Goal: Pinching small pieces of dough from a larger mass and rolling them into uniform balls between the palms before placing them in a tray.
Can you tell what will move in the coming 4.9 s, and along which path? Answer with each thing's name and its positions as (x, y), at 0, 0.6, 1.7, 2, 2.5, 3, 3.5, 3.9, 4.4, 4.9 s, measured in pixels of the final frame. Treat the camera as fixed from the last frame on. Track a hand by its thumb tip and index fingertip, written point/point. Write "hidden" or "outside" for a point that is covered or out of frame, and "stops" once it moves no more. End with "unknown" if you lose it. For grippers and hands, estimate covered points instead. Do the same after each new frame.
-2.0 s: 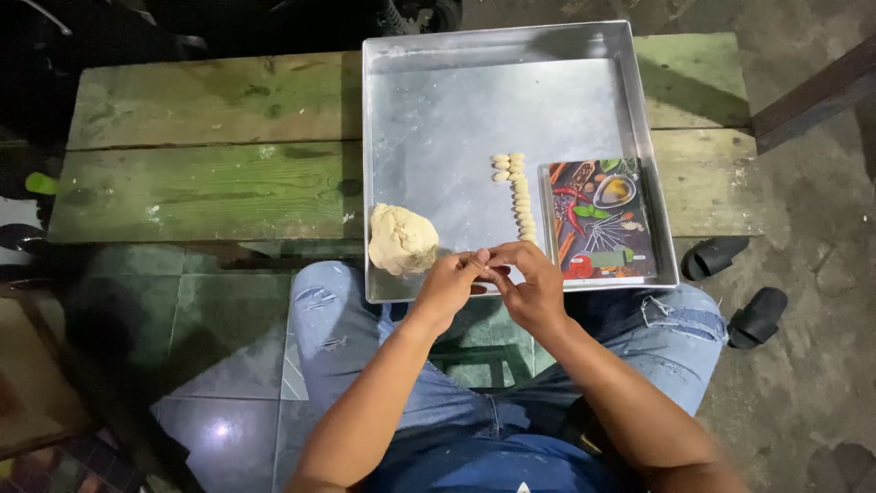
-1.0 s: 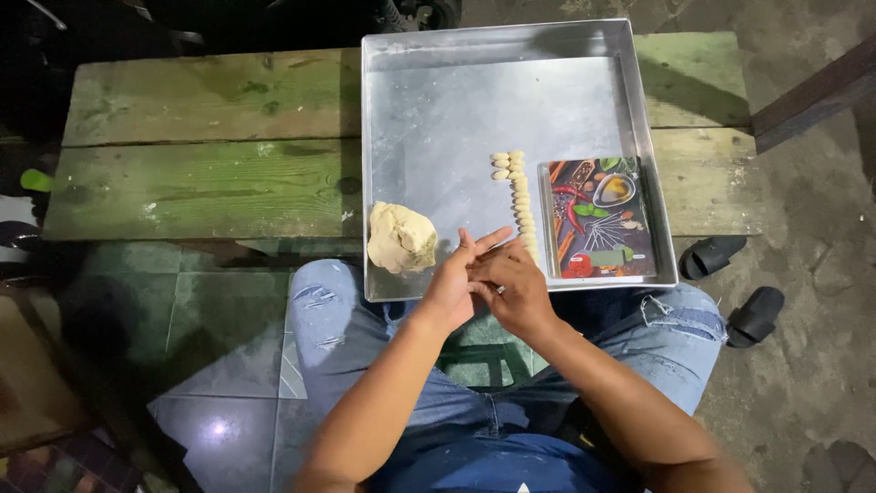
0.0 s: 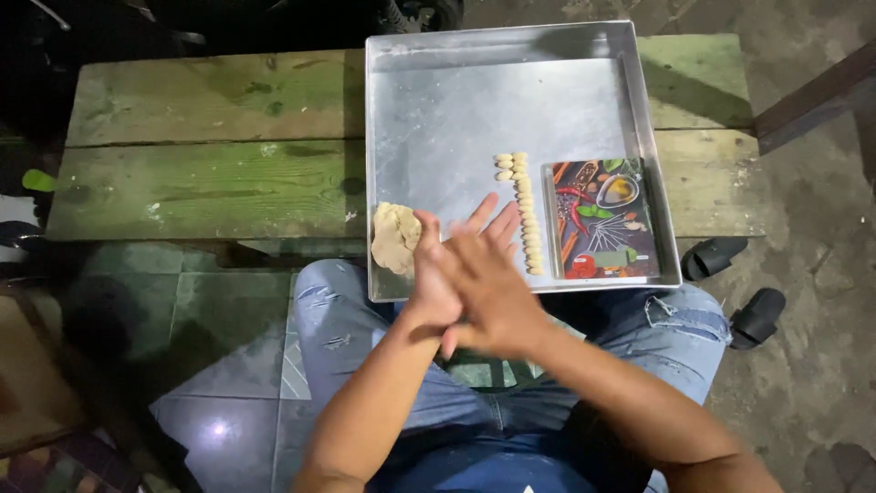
left hand: (407, 212)/(497, 194) (441, 209)/(522, 200) (445, 201)/(518, 193) (431, 202)/(500, 179) (431, 203)/(481, 174) (468, 251)/(486, 183) (459, 222)/(490, 167) (467, 228)/(528, 200) (461, 209)/(516, 201) (472, 180)/(532, 165)
right hand: (444, 366)/(428, 250) (456, 324)/(451, 200) (459, 301)/(474, 202) (449, 373)/(446, 244) (465, 309)/(472, 194) (497, 268)/(523, 162) (510, 227)/(540, 141) (509, 203)/(505, 131) (467, 220)/(496, 137) (458, 274)/(481, 155)

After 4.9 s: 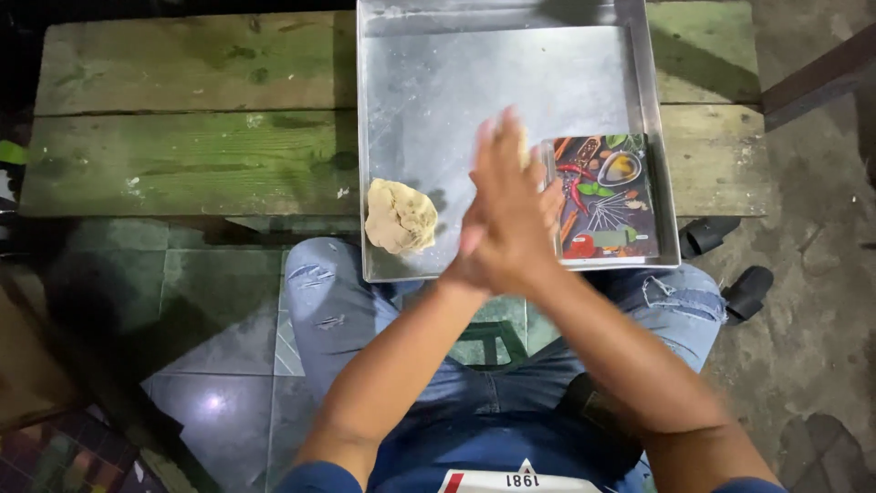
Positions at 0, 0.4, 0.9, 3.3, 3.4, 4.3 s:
left hand: (473, 155)/(537, 139) (467, 189)/(495, 135) (457, 175)/(491, 127) unknown
right hand: (460, 256)/(484, 128) (500, 192)/(546, 109) (506, 228)/(512, 124) (508, 149)/(507, 158) (509, 152)/(507, 156) (420, 240)/(415, 224)

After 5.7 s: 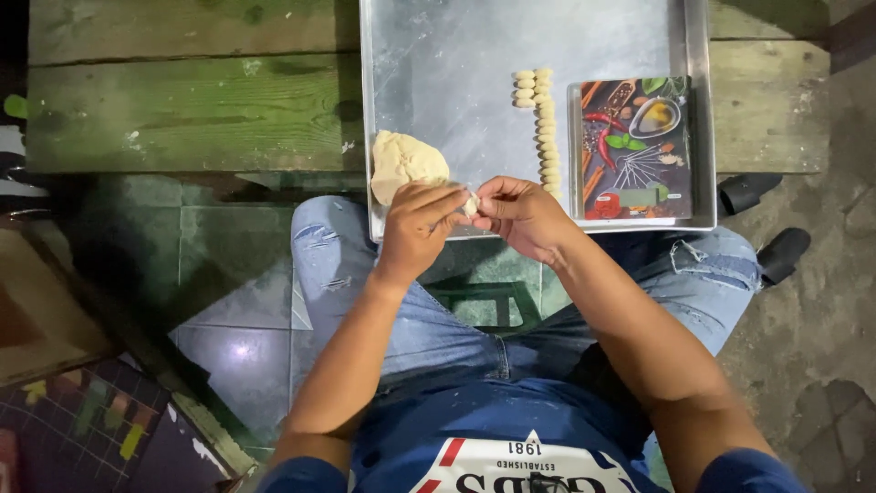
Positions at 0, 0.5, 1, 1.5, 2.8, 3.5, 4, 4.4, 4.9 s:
small oval dough piece: (469, 204) (471, 209) (476, 206) (609, 141) (618, 153) hidden hidden hidden hidden
left hand: (470, 216)/(471, 192) (468, 207)/(466, 200) (482, 207)/(477, 195) (444, 189)/(420, 152) (467, 209)/(463, 189) (481, 217)/(491, 196) (463, 197)/(484, 197) (469, 184)/(495, 179) (416, 175)/(486, 142)
right hand: (480, 204)/(479, 199) (467, 214)/(460, 221) (475, 201)/(463, 206) (600, 140)/(623, 130) (623, 153)/(626, 150) (481, 200)/(468, 223) (470, 220)/(469, 208) (470, 228)/(471, 225) (414, 321)/(401, 209)

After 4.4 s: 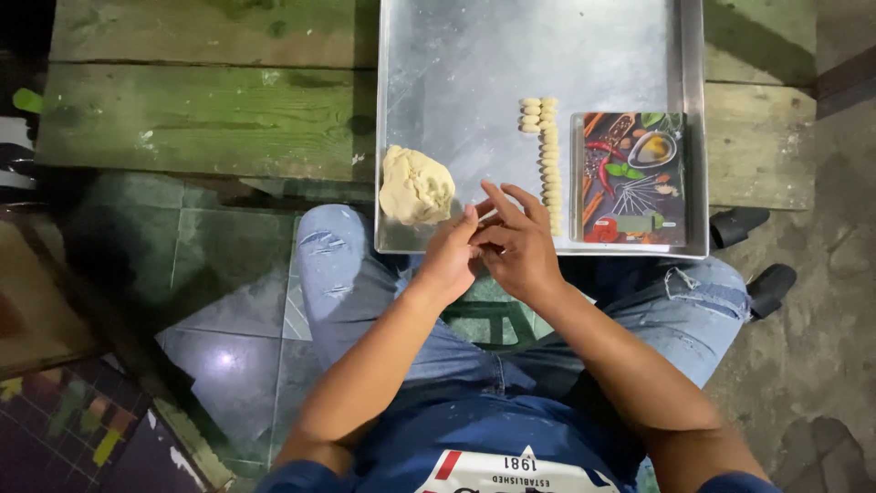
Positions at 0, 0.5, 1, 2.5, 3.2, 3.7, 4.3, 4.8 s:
left hand: (474, 201)/(499, 198) (426, 188)/(494, 162) (414, 177)/(507, 168) (429, 191)/(519, 171) (437, 176)/(523, 164) (443, 179)/(529, 169) (435, 184)/(527, 172) (461, 192)/(557, 200)
right hand: (473, 243)/(474, 240) (418, 327)/(411, 219) (443, 333)/(450, 212) (435, 359)/(421, 239) (449, 324)/(455, 180) (426, 381)/(415, 234) (465, 335)/(459, 218) (472, 297)/(499, 160)

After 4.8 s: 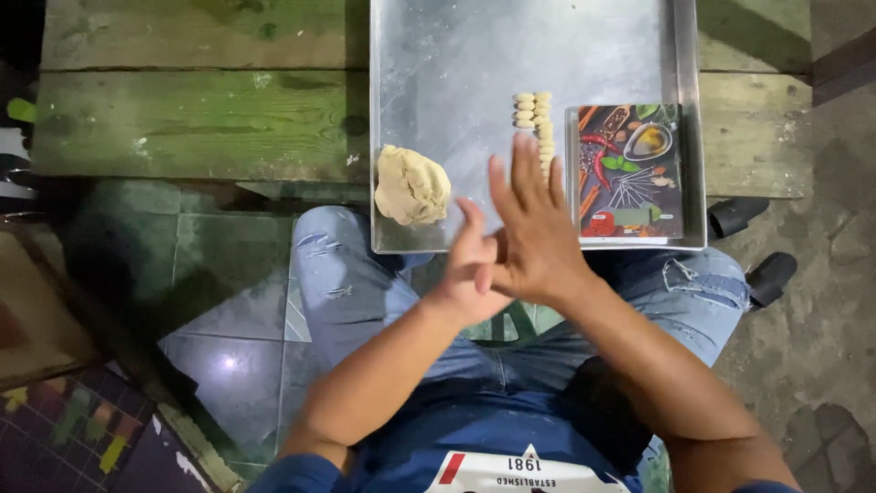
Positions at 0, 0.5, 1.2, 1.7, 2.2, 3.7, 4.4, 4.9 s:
left hand: (455, 192)/(552, 197) (460, 190)/(548, 185) (424, 176)/(519, 170) (443, 180)/(552, 182) (461, 195)/(551, 196) (425, 179)/(517, 153) (450, 185)/(536, 167) (457, 183)/(542, 165)
right hand: (468, 297)/(491, 159) (457, 302)/(476, 163) (454, 318)/(463, 194) (467, 276)/(494, 147) (464, 275)/(504, 139) (454, 361)/(447, 228) (454, 324)/(459, 178) (432, 385)/(419, 232)

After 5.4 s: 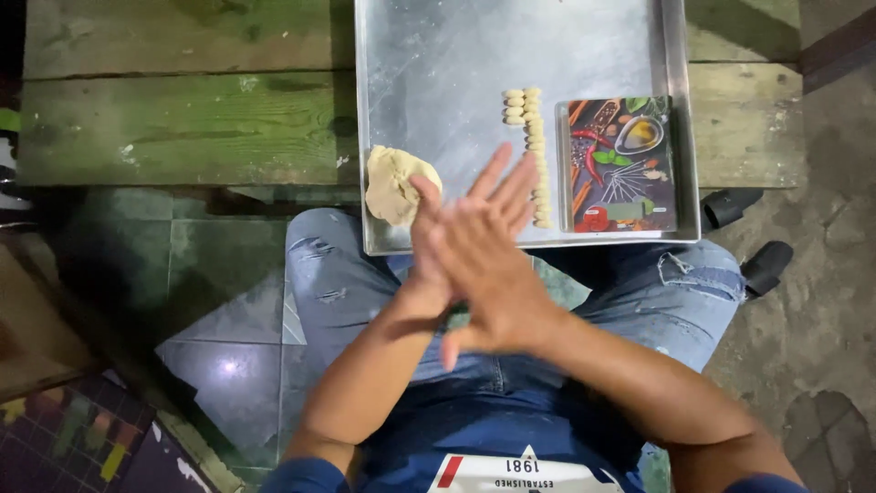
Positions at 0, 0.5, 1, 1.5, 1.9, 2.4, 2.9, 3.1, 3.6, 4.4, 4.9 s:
small oval dough piece: hidden hidden hidden hidden (466, 220) (491, 165) (508, 129) stops
small dough piece: hidden hidden hidden hidden hidden hidden hidden hidden hidden (427, 231) (478, 212)
left hand: (404, 174)/(510, 141) (475, 327)/(451, 161) (444, 210)/(473, 131) (432, 171)/(510, 148) (431, 159)/(492, 132) (386, 188)/(421, 166) (366, 194)/(386, 171) (399, 195)/(388, 164) (398, 223)/(403, 163) (388, 206)/(404, 162) (417, 214)/(403, 164)
right hand: (448, 372)/(432, 236) (471, 317)/(483, 164) (476, 225)/(526, 121) (480, 212)/(511, 102) (467, 236)/(468, 210) (515, 162)/(515, 158) (517, 124)/(516, 125) (481, 160)/(478, 153) (413, 212)/(412, 201) (428, 241)/(428, 232) (484, 209)/(477, 206)

